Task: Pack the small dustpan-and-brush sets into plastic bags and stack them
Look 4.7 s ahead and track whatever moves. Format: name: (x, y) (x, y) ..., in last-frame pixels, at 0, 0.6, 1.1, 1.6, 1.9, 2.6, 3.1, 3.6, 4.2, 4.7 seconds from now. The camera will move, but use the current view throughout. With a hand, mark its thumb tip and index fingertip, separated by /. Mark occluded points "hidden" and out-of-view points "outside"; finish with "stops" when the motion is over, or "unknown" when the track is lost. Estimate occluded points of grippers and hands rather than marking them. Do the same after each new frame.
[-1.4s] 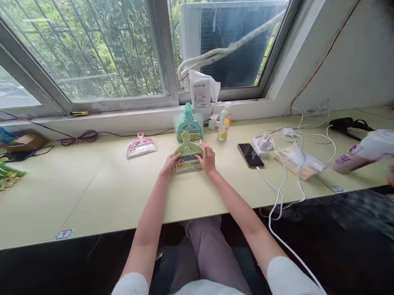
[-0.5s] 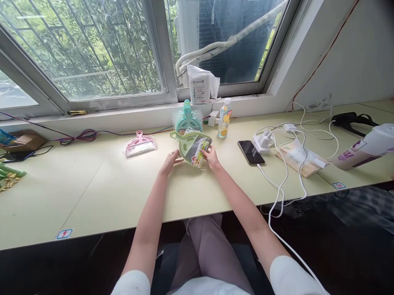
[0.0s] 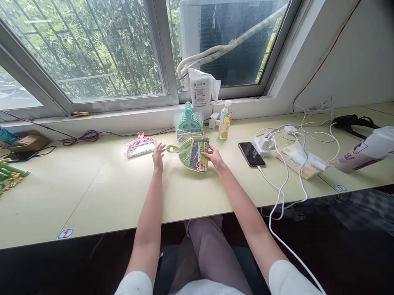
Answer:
light green dustpan: (192, 153) (198, 149) (192, 151) (192, 163) (200, 164) (178, 164) stops
light green hand brush: (191, 152) (196, 147) (188, 153) (191, 161) (196, 164) (214, 163) stops
colorful paper label: (203, 155) (207, 153) (205, 150) (223, 149) stops
clear plastic bag: (172, 152) (142, 160) (137, 161) stops
black smartphone: (251, 154) (251, 154) (251, 154) (251, 154) (251, 154) (251, 154) (249, 153) (253, 163) (250, 186) (251, 186)
left hand: (161, 145)/(164, 143) (135, 160)/(128, 156) (181, 151)/(181, 150) (184, 151)/(187, 154) (192, 154)/(197, 155) (165, 154)/(168, 155) (164, 153)/(168, 153) (165, 154)/(168, 154) (166, 155)/(165, 154) (166, 154)/(164, 153)
right hand: (200, 153)/(202, 147) (207, 149)/(210, 146) (205, 147)/(204, 152) (198, 151)/(198, 152) (197, 151)/(198, 159) (229, 145)/(226, 147) (256, 155)/(256, 155) (250, 173)/(265, 161) (263, 185)/(258, 174) (261, 171)/(249, 172)

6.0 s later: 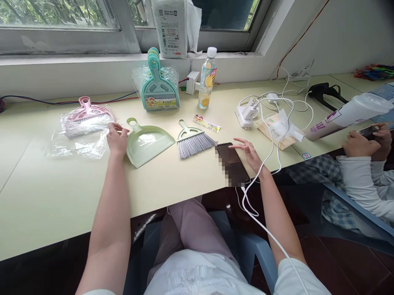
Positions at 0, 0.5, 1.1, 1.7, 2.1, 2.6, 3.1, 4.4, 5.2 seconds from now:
light green dustpan: (147, 143) (147, 143) (147, 143) (147, 143) (147, 143) (147, 143) (147, 143) (179, 142) (181, 146)
light green hand brush: (193, 139) (193, 139) (193, 139) (193, 139) (193, 139) (191, 143) (191, 145) (180, 140) (181, 149)
black smartphone: (233, 164) (233, 164) (233, 164) (234, 158) (227, 124) (229, 121) stops
left hand: (124, 130)/(121, 128) (125, 130)/(122, 128) (126, 131)/(123, 128) (126, 130)/(124, 127) (126, 131)/(129, 130) (133, 133)/(134, 135) (134, 134)/(133, 137) (156, 138)/(162, 134) (159, 140)/(167, 136)
right hand: (247, 146)/(230, 147) (239, 150)/(236, 138) (244, 150)/(246, 135) (232, 170)/(248, 150) (226, 135)/(235, 119) (183, 128)/(185, 124) (182, 135)/(186, 134) (168, 138)/(170, 138) (170, 141)/(174, 140)

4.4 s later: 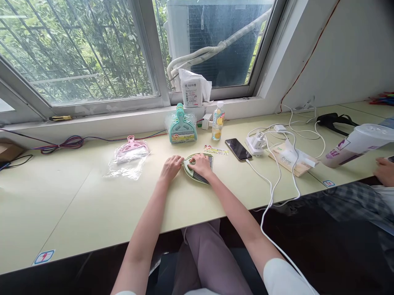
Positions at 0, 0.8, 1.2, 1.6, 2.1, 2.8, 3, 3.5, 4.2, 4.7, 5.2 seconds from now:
light green dustpan: (198, 167) (200, 171) (200, 174) (200, 174) (193, 166) (190, 162) (189, 162) (189, 162) (184, 161) (180, 155) (177, 156)
light green hand brush: (199, 166) (200, 173) (200, 176) (200, 176) (193, 165) (189, 161) (189, 161) (189, 161) (183, 160) (179, 154) (176, 155)
colorful paper label: (215, 150) (215, 150) (215, 150) (215, 150) (215, 150) (215, 150) (215, 150) (215, 150) (211, 154) (206, 154) (209, 154)
left hand: (180, 164)/(184, 161) (182, 166)/(189, 162) (181, 166)/(184, 166) (181, 167)/(187, 166) (175, 162)/(180, 161) (170, 161)/(177, 160) (170, 161)/(177, 159) (170, 161)/(177, 159) (169, 158)/(168, 157) (173, 157)/(162, 149) (172, 158)/(164, 153)
right hand: (189, 164)/(191, 164) (191, 166)/(193, 166) (191, 168)/(194, 167) (191, 168)/(194, 168) (221, 141)/(221, 139) (231, 149)/(242, 138) (231, 151)/(242, 140) (232, 151)/(244, 140) (198, 156)/(198, 151) (202, 157)/(203, 152) (211, 155)/(214, 152)

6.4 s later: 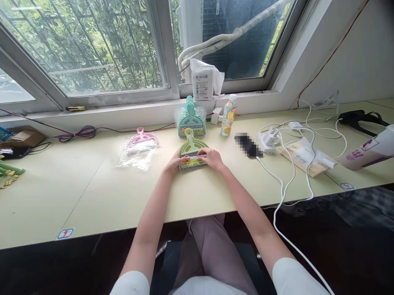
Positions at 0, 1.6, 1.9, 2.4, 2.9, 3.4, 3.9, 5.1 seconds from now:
light green dustpan: (193, 153) (192, 145) (196, 143) (194, 147) (188, 155) (189, 153) (194, 145) (192, 145)
light green hand brush: (192, 150) (190, 142) (194, 140) (192, 145) (186, 154) (187, 152) (192, 142) (190, 142)
colorful paper label: (193, 161) (195, 148) (198, 147) (198, 151) (193, 157) (195, 156) (198, 148) (197, 149)
clear plastic bag: (137, 157) (137, 157) (138, 157) (163, 150) (158, 151) (176, 139) (176, 140) (180, 137)
left hand: (190, 158)/(188, 148) (173, 144)/(173, 141) (156, 157)/(156, 150) (160, 155)/(167, 156) (158, 155)/(161, 152) (169, 149)/(174, 147) (169, 147)/(158, 146) (174, 144)/(164, 138)
right hand: (199, 158)/(198, 156) (197, 151)/(198, 149) (200, 150)/(202, 147) (199, 152)/(200, 150) (195, 158)/(195, 155) (197, 156)/(196, 153) (201, 151)/(201, 148) (199, 152)/(199, 149)

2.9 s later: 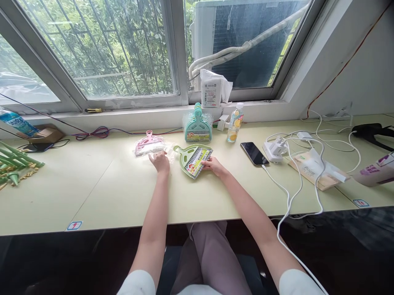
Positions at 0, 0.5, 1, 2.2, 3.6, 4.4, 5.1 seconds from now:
light green dustpan: (194, 159) (195, 157) (200, 149) (198, 149) (205, 143) (202, 147) (195, 149)
light green hand brush: (191, 157) (193, 155) (199, 146) (197, 147) (203, 141) (200, 145) (194, 146)
colorful paper label: (198, 161) (200, 160) (204, 152) (202, 153) (208, 150) (204, 152) (197, 154)
clear plastic bag: (165, 153) (183, 142) (183, 143) (187, 141) (202, 145) (202, 151) (195, 151)
left hand: (164, 157)/(167, 154) (175, 152)/(181, 150) (176, 150)/(165, 148) (181, 147)/(171, 141) unknown
right hand: (201, 162)/(200, 159) (202, 160)/(202, 157) (206, 155)/(207, 153) (204, 156)/(204, 153) (209, 152)/(210, 150) stops

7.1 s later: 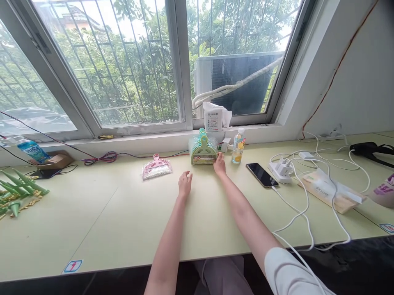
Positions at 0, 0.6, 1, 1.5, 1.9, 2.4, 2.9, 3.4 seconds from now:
pink dustpan-and-brush set: (157, 168) (157, 168) (157, 168) (165, 175) (193, 197) (211, 181) (194, 169) (193, 167)
colorful paper label: hidden hidden hidden hidden (196, 207) (213, 192) (210, 182) (227, 186)
left hand: (191, 174)/(190, 173) (191, 177)/(190, 174) (177, 177)/(173, 171) (177, 187)/(177, 181) (179, 191)/(178, 189) (205, 177)/(206, 177) (187, 171)/(189, 172) (182, 170)/(185, 167)
right hand: (216, 160)/(217, 155) (215, 180)/(215, 171) (210, 184)/(207, 180) (209, 183)/(206, 181) (204, 187)/(204, 188) (224, 169)/(220, 168) (211, 176)/(213, 174) (234, 169)/(241, 165)

